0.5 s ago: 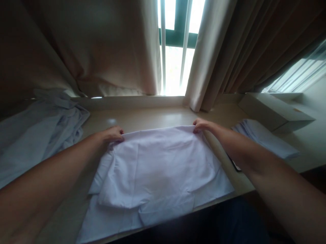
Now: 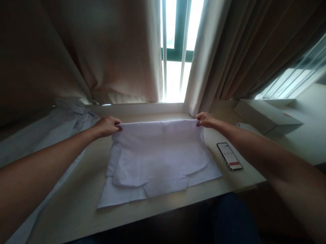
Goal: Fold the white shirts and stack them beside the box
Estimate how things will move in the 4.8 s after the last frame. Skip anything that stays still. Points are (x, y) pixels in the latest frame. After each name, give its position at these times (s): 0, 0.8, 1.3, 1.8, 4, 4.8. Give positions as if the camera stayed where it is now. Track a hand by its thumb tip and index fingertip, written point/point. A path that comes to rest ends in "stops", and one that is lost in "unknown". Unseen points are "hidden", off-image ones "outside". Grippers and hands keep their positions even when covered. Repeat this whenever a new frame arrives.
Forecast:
white shirt: (159, 159) (163, 171) (164, 176) (162, 180) (161, 177) (164, 179)
left hand: (120, 129)/(120, 127) (101, 161)/(102, 160) (96, 181)/(97, 181) (104, 192)/(107, 191) (116, 186)/(110, 184) (204, 180)/(204, 177)
right hand: (198, 126)/(197, 123) (214, 144)/(212, 145) (220, 159)/(216, 158) (205, 184)/(195, 171) (204, 194)/(204, 177) (219, 186)/(218, 188)

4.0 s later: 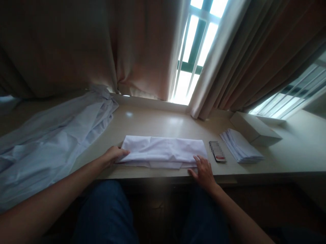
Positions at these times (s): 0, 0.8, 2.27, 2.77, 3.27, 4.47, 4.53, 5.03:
white shirt: (163, 152) (165, 152) (171, 152) (166, 153) (165, 155) (168, 160) stops
left hand: (130, 151)/(126, 150) (194, 160)/(194, 160) (145, 145)/(139, 144) (126, 160)/(120, 163) (124, 159)/(122, 158) (123, 166)/(119, 162) (123, 166)/(119, 162) (122, 167)/(122, 157)
right hand: (191, 168)/(194, 157) (203, 166)/(203, 167) (208, 153)/(205, 157) (203, 154)/(204, 155) unknown

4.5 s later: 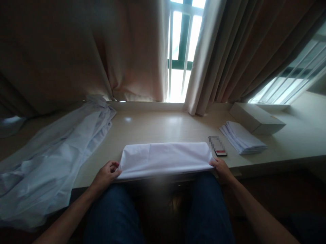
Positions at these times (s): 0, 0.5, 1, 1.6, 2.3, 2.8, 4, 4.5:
white shirt: (167, 159) (166, 160) (165, 156) (164, 156) (163, 156) (163, 156) (160, 157) (160, 157)
left hand: (123, 170)/(120, 166) (123, 170)/(122, 162) (127, 163)/(123, 150) (162, 152)/(163, 143) (158, 151)/(156, 142) (145, 152)/(144, 143) unknown
right hand: (211, 163)/(209, 163) (210, 164)/(212, 156) (207, 155)/(209, 147) (164, 150)/(166, 143) (162, 152)/(165, 143) unknown

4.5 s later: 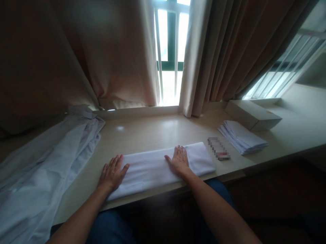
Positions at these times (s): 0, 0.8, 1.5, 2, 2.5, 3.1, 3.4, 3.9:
right hand: (166, 156)/(177, 147) (189, 150)/(197, 143) (161, 162)/(168, 148) (142, 187)/(149, 168) (157, 169)/(162, 157) (174, 169)/(179, 156) (182, 168)/(186, 156) (192, 164)/(199, 153)

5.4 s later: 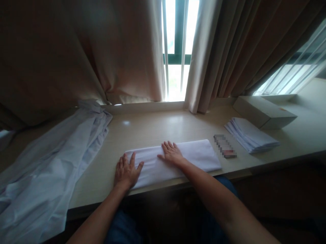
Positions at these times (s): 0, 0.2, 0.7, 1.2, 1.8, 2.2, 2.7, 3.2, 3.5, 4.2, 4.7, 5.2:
left hand: (142, 164)/(134, 153) (142, 164)/(134, 153) (142, 164)/(134, 153) (142, 164)/(134, 153) (142, 164)/(134, 153) (141, 164)/(134, 153) (141, 164)/(134, 153) (143, 161)/(136, 150) (186, 178)/(180, 160) (144, 170)/(140, 158) (145, 166)/(140, 155) (161, 155)/(157, 146)
right hand: (159, 156)/(163, 144) (177, 151)/(180, 142) (197, 151)/(204, 142) (182, 158)/(189, 145) (189, 168)/(191, 154) (196, 165)/(201, 152) (194, 160)/(201, 148) unknown

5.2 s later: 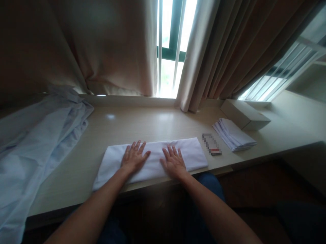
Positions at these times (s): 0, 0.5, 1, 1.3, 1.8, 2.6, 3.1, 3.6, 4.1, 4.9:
white shirt: (153, 161) (150, 163) (151, 162) (151, 162) (152, 161) (153, 164) (154, 162) (154, 163) (153, 165) (152, 178)
left hand: (149, 152)/(145, 143) (120, 155)/(114, 145) (120, 156)/(113, 145) (120, 156)/(113, 145) (121, 156)/(113, 146) (159, 166)/(159, 153) (118, 171)/(116, 157) (117, 171)/(115, 158) (114, 195)/(115, 171) (82, 209)/(102, 194)
right hand: (161, 160)/(164, 148) (161, 160)/(164, 149) (120, 166)/(127, 149) (144, 157)/(149, 143) (186, 150)/(192, 141) (158, 160)/(160, 147) (178, 162)/(180, 151) (187, 159)/(190, 148) (195, 176)/(196, 159) (209, 178)/(202, 173)

